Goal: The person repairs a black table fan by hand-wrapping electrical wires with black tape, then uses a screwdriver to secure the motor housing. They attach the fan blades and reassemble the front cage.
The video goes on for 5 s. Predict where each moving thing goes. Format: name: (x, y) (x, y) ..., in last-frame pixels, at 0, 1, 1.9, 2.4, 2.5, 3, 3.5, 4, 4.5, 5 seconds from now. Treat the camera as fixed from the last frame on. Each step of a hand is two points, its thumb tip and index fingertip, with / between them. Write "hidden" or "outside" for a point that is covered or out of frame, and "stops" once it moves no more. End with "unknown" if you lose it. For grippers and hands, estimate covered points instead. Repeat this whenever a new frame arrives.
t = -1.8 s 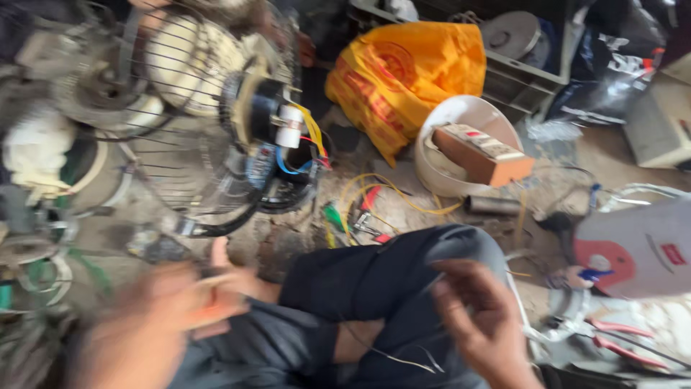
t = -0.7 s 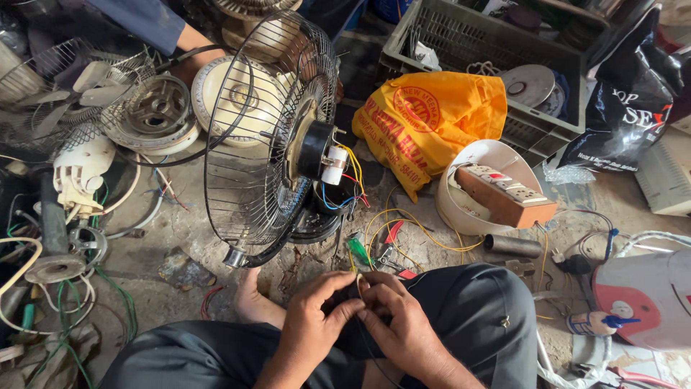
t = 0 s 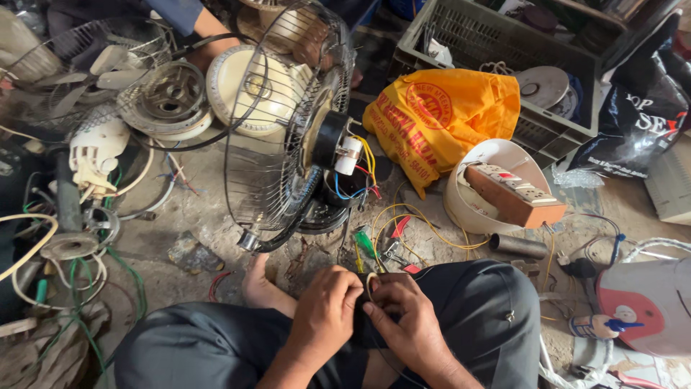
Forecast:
black electrical tape roll: (367, 287) (356, 304) (374, 343) (386, 369) (386, 369) hidden hidden hidden hidden hidden
left hand: (360, 290)/(354, 287) (344, 257)/(335, 260) (300, 247)/(294, 248) (354, 310)/(350, 231) (357, 314)/(360, 229) (365, 305)/(362, 206) (364, 184)/(360, 183) (358, 183)/(354, 186) (353, 183)/(344, 177) (354, 183)/(352, 178)
right hand: (368, 311)/(374, 299) (367, 301)/(369, 306) (336, 325)/(339, 326) (377, 302)/(367, 291) (368, 297)/(366, 296) (371, 286)/(373, 289) (381, 176)/(371, 177) (376, 170)/(373, 173) (364, 176)/(360, 174) (362, 177)/(359, 177)

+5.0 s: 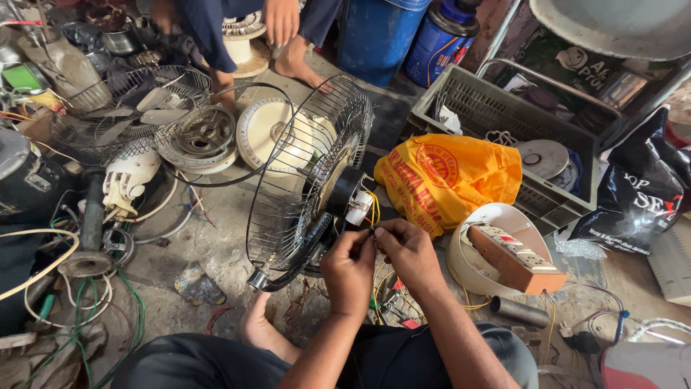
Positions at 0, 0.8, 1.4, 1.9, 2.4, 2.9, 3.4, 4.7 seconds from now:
black table fan with wire cage: (321, 188) (321, 188) (321, 188) (321, 188) (321, 188) (321, 188) (321, 188) (331, 198)
left hand: (371, 236)/(370, 232) (366, 247)/(360, 229) (370, 232)/(367, 226) (375, 233)/(375, 223) (369, 227)/(372, 227) (374, 231)/(373, 222) (373, 223)/(371, 223) (366, 219)/(358, 218)
right hand: (378, 231)/(376, 230) (375, 229)/(375, 229) (381, 228)/(374, 228) (379, 228)/(377, 230) (378, 229)/(375, 226) (384, 237)/(381, 228) (461, 305)/(461, 287) outside

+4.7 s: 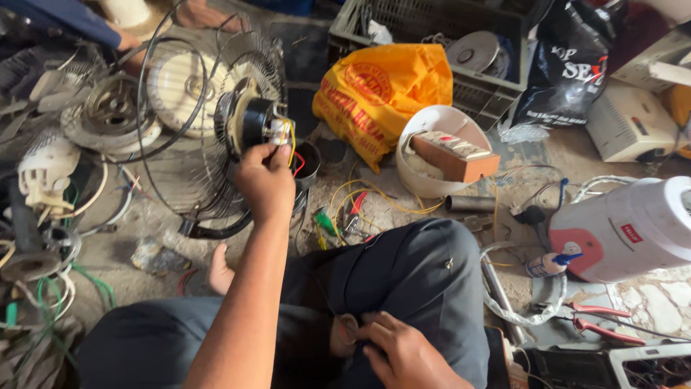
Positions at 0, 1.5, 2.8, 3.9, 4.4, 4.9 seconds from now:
black electrical tape roll: (345, 330) (325, 256) (335, 280) hidden (322, 309) (322, 309)
black table fan with wire cage: (230, 130) (216, 121) stops
left hand: (286, 148)/(278, 149) (322, 266)/(312, 246) (289, 262)/(317, 283) (229, 239)/(218, 239) (307, 322)/(304, 223) (297, 167)/(291, 158)
right hand: (368, 356)/(357, 338) (333, 286)/(328, 273) (343, 270)/(332, 255) (304, 324)/(299, 297) (305, 300)/(308, 302) (327, 143)/(323, 148)

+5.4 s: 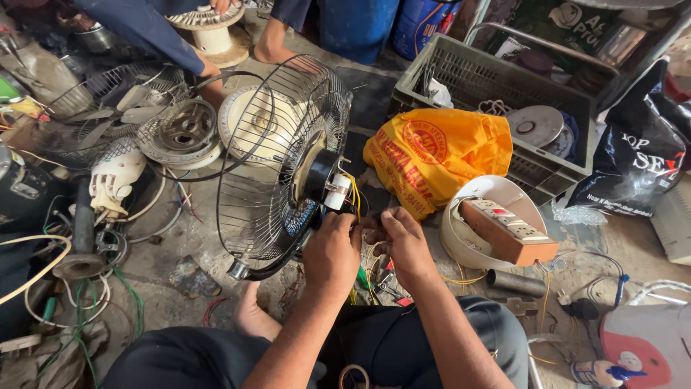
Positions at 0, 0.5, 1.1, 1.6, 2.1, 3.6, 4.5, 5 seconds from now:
left hand: (361, 230)/(352, 222) (352, 226)/(349, 224) (348, 234)/(346, 226) (352, 244)/(348, 234) (349, 242)/(346, 230) (355, 233)/(351, 230) (349, 232)/(348, 228) (352, 240)/(353, 226)
right hand: (388, 212)/(382, 219) (396, 214)/(384, 216) (365, 230)/(359, 226) (364, 231)/(358, 229) (357, 233)/(359, 234) (369, 228)/(375, 221) (372, 226)/(369, 219) (358, 232)/(358, 232)

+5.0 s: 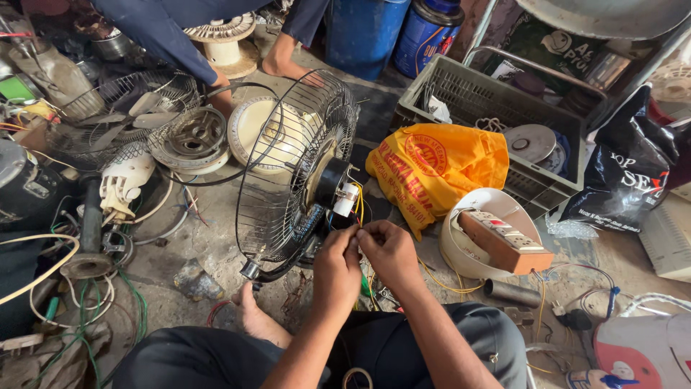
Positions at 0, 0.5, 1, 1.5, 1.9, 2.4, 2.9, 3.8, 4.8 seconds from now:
black electrical tape roll: (357, 379) (357, 379) (357, 379) (357, 379) (357, 379) (357, 379) outside (368, 366) (357, 368)
left hand: (356, 240)/(358, 226) (347, 222)/(347, 227) (349, 218)/(342, 224) (332, 215)/(338, 182) (327, 243)/(326, 224) (362, 244)/(353, 228) (374, 355)/(372, 344) (356, 356)/(351, 346) (356, 344)/(348, 349)
right hand: (362, 233)/(361, 233) (417, 256)/(412, 242) (362, 252)/(353, 241) (352, 224)/(341, 212) (362, 235)/(356, 226) (510, 363)/(512, 337) outside outside/(377, 354) (357, 381)/(363, 376)

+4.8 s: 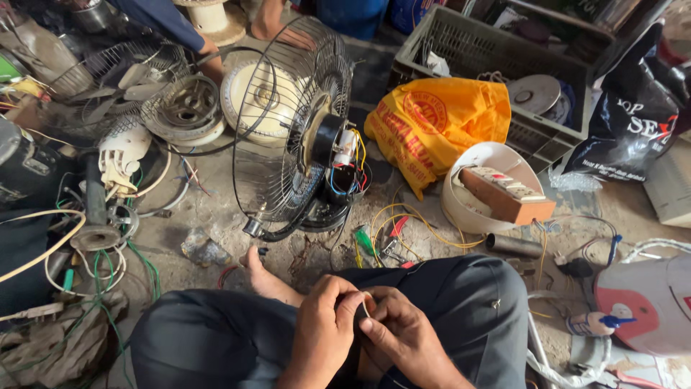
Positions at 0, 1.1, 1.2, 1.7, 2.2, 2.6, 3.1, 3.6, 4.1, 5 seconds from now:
black electrical tape roll: (362, 311) (381, 262) (389, 244) (331, 223) (331, 223) (340, 223) (392, 150) (386, 153) (391, 128) (382, 134)
left hand: (360, 289)/(352, 294) (356, 204)/(375, 193) (365, 188)/(371, 183) (362, 169)/(367, 168) (368, 163)/(366, 161) (375, 158)/(377, 156) (378, 156)/(376, 151) (377, 157)/(374, 157) (373, 160)/(369, 160) (374, 150)/(378, 134)
right hand: (362, 324)/(369, 320) (395, 264)/(388, 255) (401, 239)/(391, 234) (369, 179)/(373, 181) (380, 189)/(380, 198) (335, 247)/(336, 236) (392, 177)/(393, 162) (386, 187)/(377, 169) (384, 163)/(383, 152) (382, 163)/(384, 153)

